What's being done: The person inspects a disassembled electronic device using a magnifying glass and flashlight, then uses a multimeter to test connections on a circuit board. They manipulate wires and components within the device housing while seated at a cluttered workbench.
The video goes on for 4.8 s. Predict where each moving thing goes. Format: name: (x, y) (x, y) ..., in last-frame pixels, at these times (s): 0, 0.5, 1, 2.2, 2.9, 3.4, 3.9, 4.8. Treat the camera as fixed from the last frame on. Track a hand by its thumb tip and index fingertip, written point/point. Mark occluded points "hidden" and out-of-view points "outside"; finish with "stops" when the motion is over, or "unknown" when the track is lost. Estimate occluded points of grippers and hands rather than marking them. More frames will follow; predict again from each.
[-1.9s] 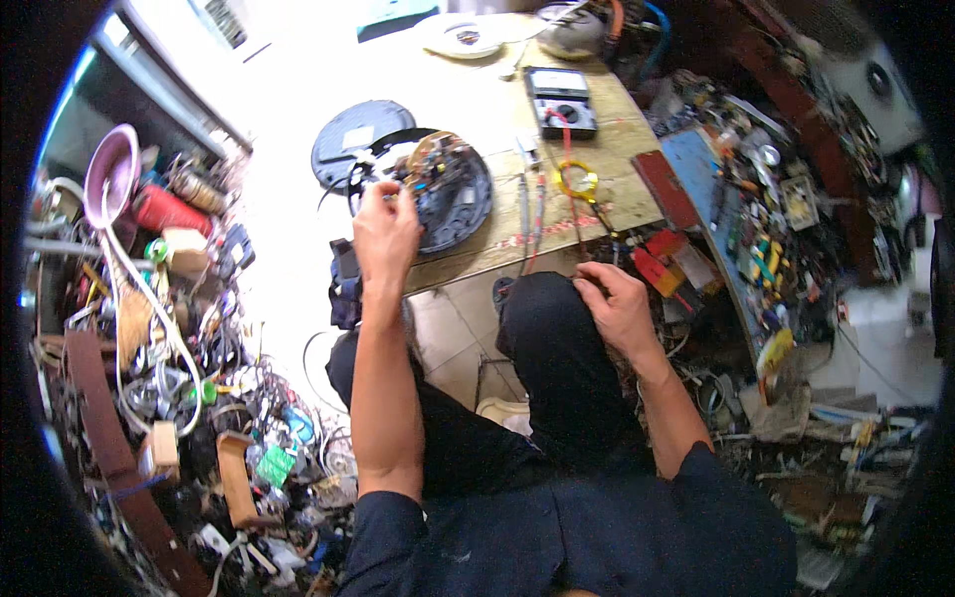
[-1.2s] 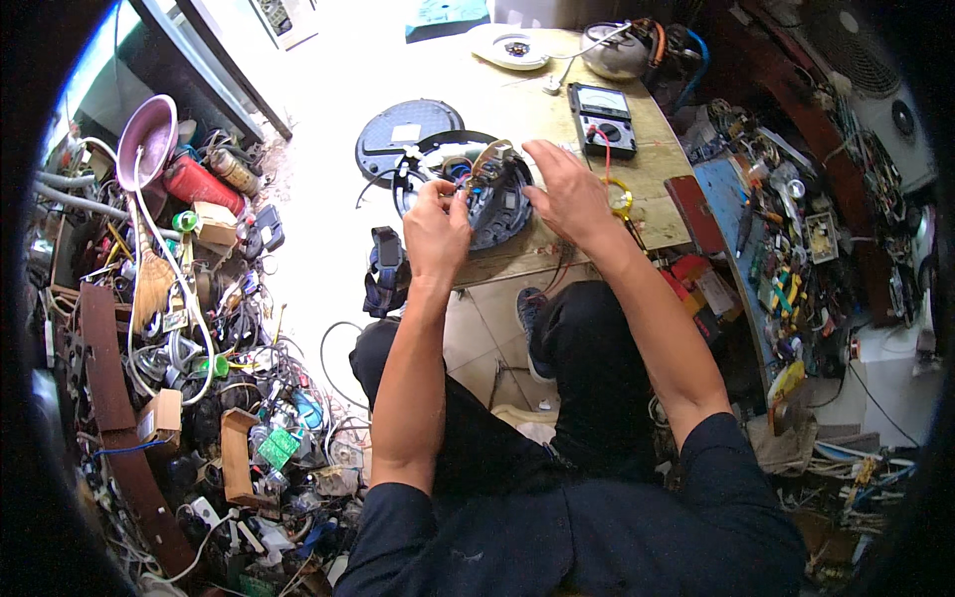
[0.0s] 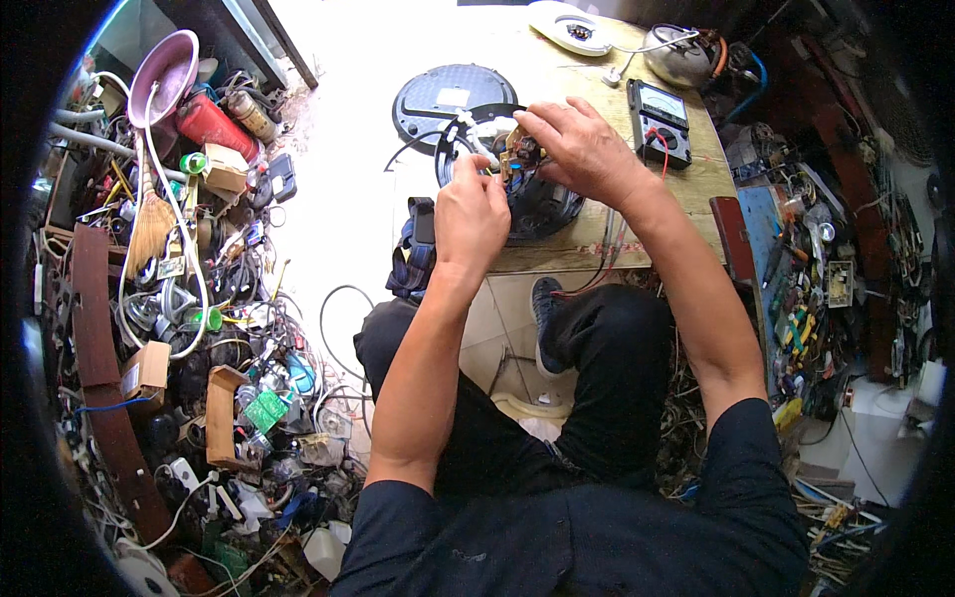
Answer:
left hand: (495, 175)/(481, 163) (500, 181)/(476, 159) (499, 182)/(474, 159) (509, 178)/(485, 156) (511, 182)/(496, 169) (513, 181)/(504, 170) (517, 183)/(510, 177) (464, 170)/(451, 163)

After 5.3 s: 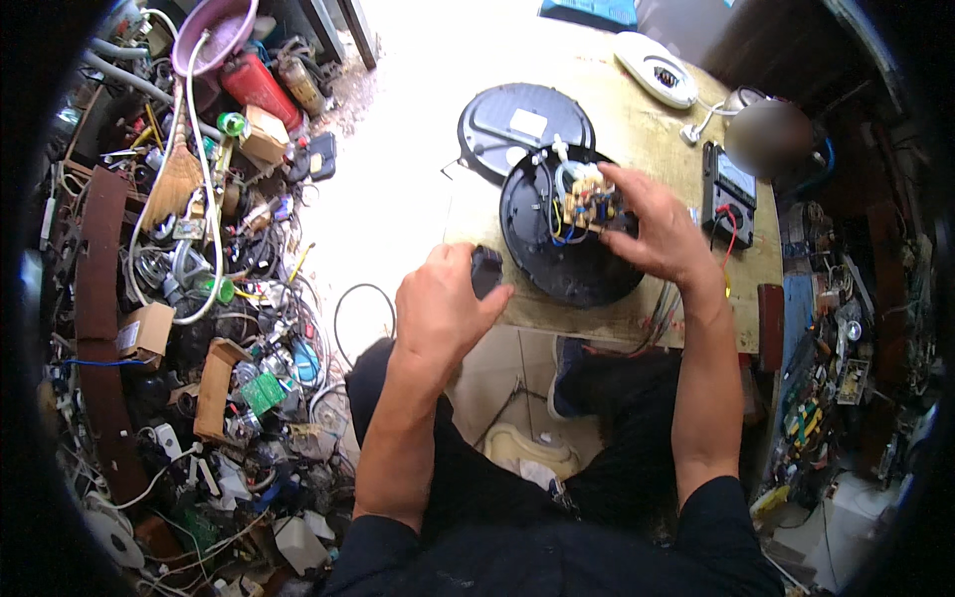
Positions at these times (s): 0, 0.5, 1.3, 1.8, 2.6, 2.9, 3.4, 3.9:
small circuit board with wires: (594, 204) (593, 205) (603, 215) stops
black headlamp with blue strap: (482, 272) (429, 230) (458, 153) (472, 182) (486, 185) (487, 185) (489, 187) (496, 195)
left hand: (502, 287)/(471, 260) (392, 204)/(418, 201) (474, 169)/(448, 125) (484, 204)/(470, 152) (503, 213)/(489, 158) (503, 212)/(490, 158) (504, 215)/(496, 158) (504, 221)/(495, 162)

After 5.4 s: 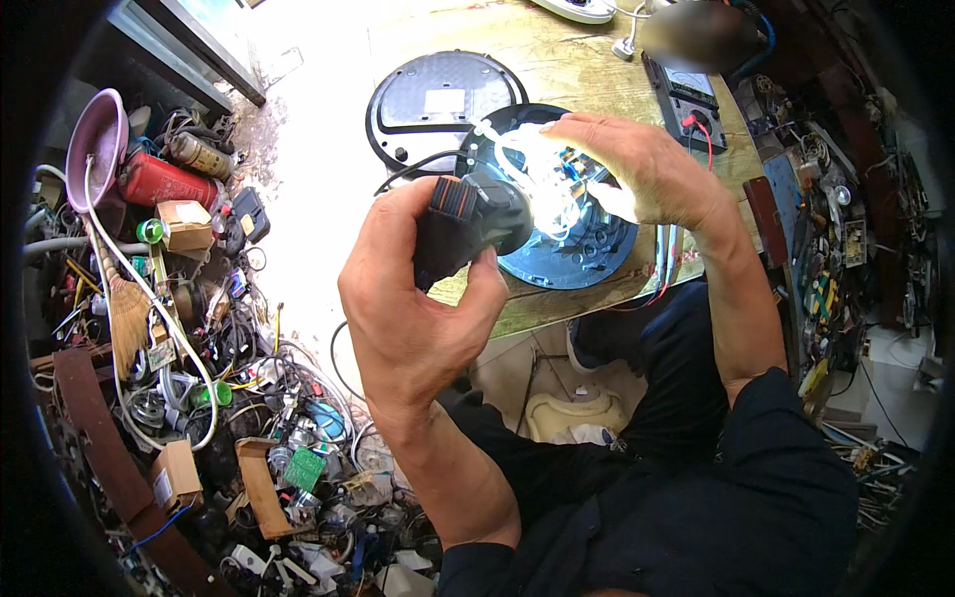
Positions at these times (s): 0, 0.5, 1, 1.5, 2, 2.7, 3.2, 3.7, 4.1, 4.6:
small circuit board with wires: (573, 176) (569, 175) (568, 175) (567, 177) (570, 175) (573, 180) (576, 166) (600, 168) (602, 174) (588, 177)
black headlamp with blue strap: (470, 222) (468, 220) (469, 217) (470, 217) (470, 218) (460, 218) (459, 217) (479, 183) (522, 174) (517, 175)
left hand: (481, 249)/(451, 188) (478, 250)/(443, 185) (478, 247)/(442, 176) (479, 244)/(447, 176) (478, 243)/(446, 175) (467, 241)/(434, 184) (470, 233)/(440, 185) (489, 199)/(455, 161) (517, 166)/(497, 151) (512, 174)/(492, 152)
right hand: (600, 186)/(548, 131) (595, 180)/(551, 128) (596, 185)/(551, 126) (594, 185)/(552, 128) (603, 178)/(558, 130) (602, 192)/(574, 138) (607, 175)/(569, 129) (605, 177)/(567, 136) (599, 185)/(582, 126) (495, 92)/(512, 58)

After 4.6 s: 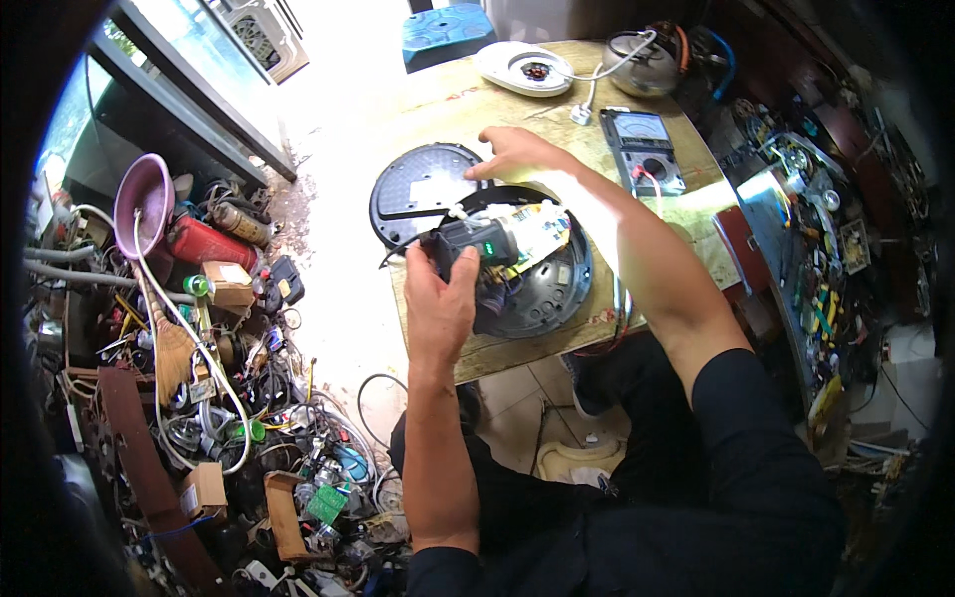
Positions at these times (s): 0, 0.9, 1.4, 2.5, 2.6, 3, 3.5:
round black cover with white label: (430, 193) (496, 143) (523, 184) stops
black headlamp with blue strap: (472, 249) (472, 249) (466, 250) (440, 295) (432, 300) (439, 391) (440, 414)
left hand: (466, 249)/(453, 233) (466, 250)/(452, 244) (461, 253)/(452, 244) (429, 315)/(382, 264) (427, 321)/(378, 270) (458, 409)/(416, 376) (464, 431)/(415, 406)
right hand: (467, 177)/(484, 142) (527, 134)/(524, 150) (561, 198)/(566, 230) (756, 285)/(771, 283) (758, 268)/(777, 270) (730, 251)/(743, 233) (727, 220)/(736, 219)

